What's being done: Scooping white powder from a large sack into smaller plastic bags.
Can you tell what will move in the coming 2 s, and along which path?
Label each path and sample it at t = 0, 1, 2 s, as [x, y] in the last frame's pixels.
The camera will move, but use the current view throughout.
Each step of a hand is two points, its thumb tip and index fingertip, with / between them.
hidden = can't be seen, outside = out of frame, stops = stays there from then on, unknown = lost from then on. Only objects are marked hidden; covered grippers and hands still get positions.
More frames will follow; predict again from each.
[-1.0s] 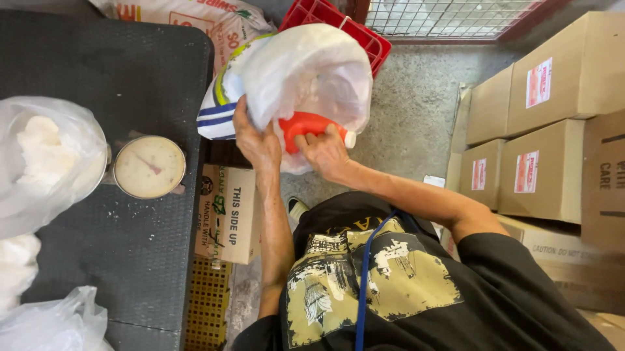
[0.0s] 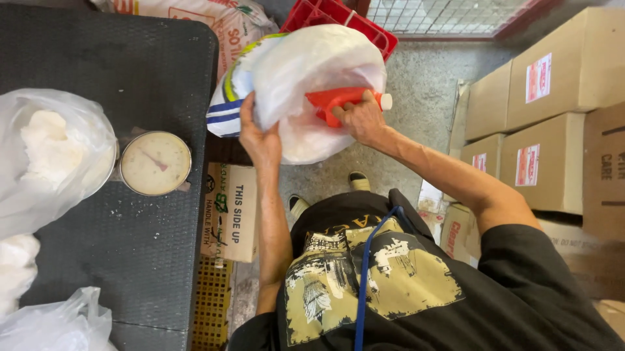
red plastic scoop with white cap: [342, 103] [323, 106] [324, 115]
large white sack with blue and yellow stripes: [301, 90] [297, 97] [289, 104]
left hand: [280, 115]/[254, 92] [274, 127]/[246, 106] [269, 130]/[239, 110]
right hand: [347, 115]/[340, 111] [322, 123]/[316, 117] [342, 126]/[343, 116]

